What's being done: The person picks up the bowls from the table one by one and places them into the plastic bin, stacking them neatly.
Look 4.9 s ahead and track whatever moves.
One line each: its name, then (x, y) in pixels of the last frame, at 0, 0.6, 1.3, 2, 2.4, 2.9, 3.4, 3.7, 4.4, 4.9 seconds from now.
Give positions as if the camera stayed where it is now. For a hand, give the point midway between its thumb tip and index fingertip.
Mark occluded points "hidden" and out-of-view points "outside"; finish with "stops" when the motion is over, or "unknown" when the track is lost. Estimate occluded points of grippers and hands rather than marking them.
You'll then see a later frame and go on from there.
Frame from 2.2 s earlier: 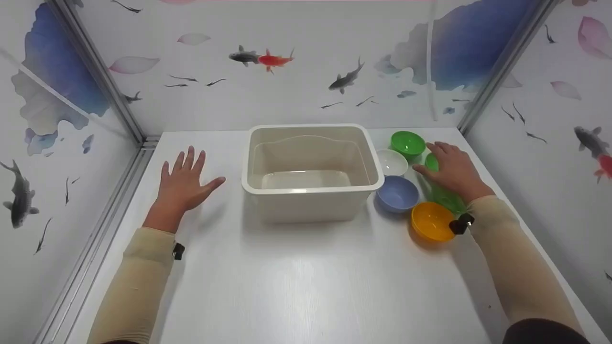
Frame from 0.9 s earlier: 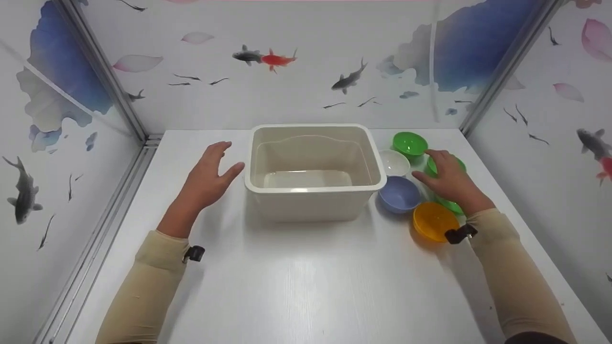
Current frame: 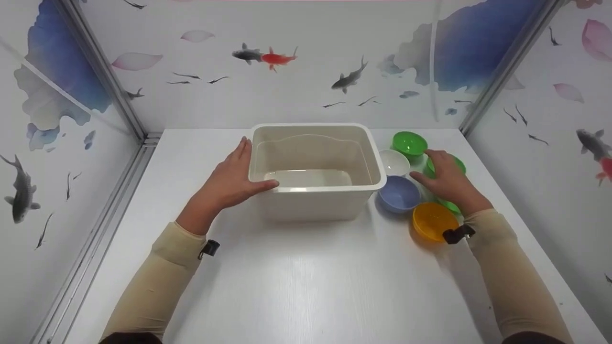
right hand: (419, 164) (422, 165) (426, 171) (437, 204) (438, 215) (434, 217) stops

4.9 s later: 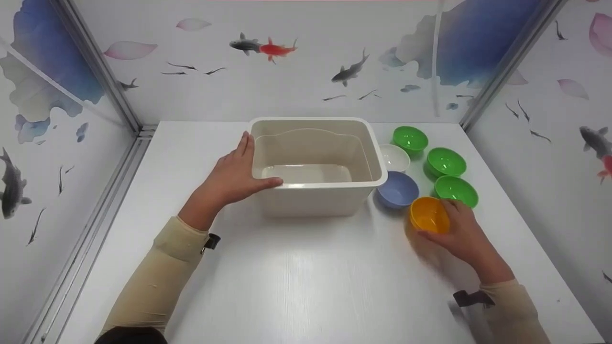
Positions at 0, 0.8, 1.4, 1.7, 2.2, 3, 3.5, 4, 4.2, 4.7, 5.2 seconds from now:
orange plastic bowl: (431, 216) (430, 202) (428, 181) (422, 165) (410, 152) (376, 139) (355, 135) (337, 132) (330, 131) (314, 124) (300, 120)
right hand: (430, 216) (427, 204) (425, 184) (418, 168) (407, 154) (373, 144) (354, 139) (336, 136) (330, 135) (316, 129) (302, 124)

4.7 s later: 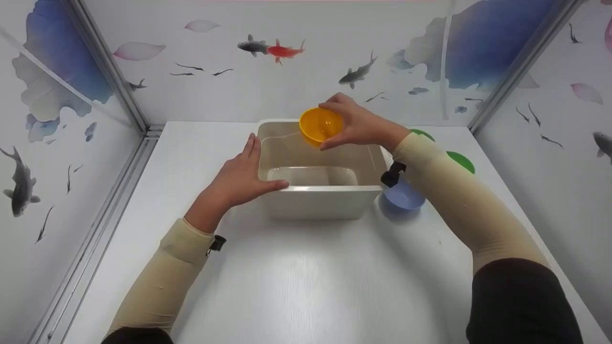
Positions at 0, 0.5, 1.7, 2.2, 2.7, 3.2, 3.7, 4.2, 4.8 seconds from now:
orange plastic bowl: (321, 126) (307, 122) (287, 140) (284, 154) (284, 162) (282, 168) (281, 171) stops
right hand: (323, 131) (309, 127) (289, 144) (287, 159) (286, 167) (285, 172) (282, 176) (283, 179) (287, 178)

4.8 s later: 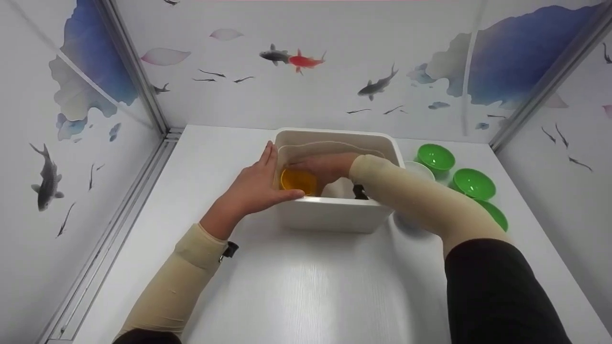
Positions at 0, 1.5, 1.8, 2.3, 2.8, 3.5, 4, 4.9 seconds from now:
right hand: (301, 187) (374, 141) (410, 153) (452, 175) (491, 196) (493, 215) (491, 220) (488, 218)

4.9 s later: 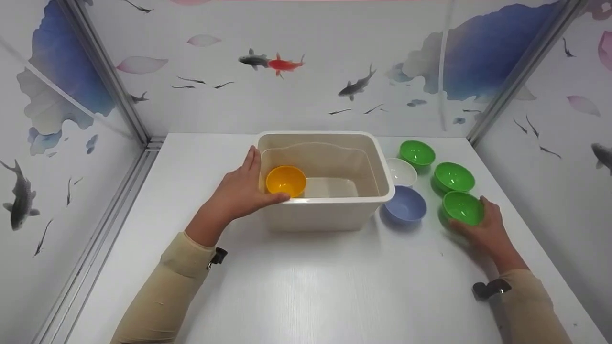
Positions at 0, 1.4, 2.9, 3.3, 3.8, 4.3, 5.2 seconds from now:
green plastic bowl: (464, 208) (462, 194) (404, 152) (387, 150) (370, 151) (350, 153) (322, 150)
right hand: (469, 209) (466, 195) (407, 153) (390, 151) (374, 153) (356, 155) (329, 152)

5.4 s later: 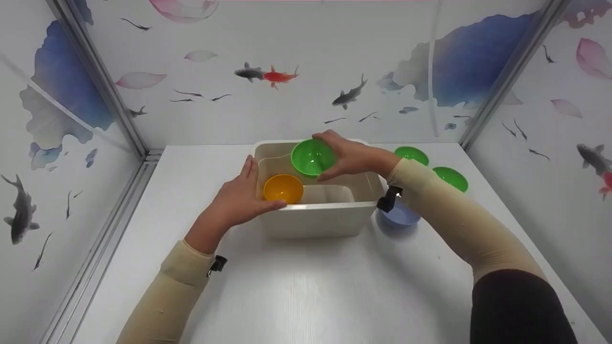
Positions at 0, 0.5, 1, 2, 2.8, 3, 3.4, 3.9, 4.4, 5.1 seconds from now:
green plastic bowl: (313, 158) (305, 150) (293, 152) (283, 162) (279, 179) (280, 182) (279, 186) (280, 189) stops
right hand: (320, 161) (311, 153) (301, 156) (291, 167) (283, 182) (283, 186) (284, 187) (285, 190) stops

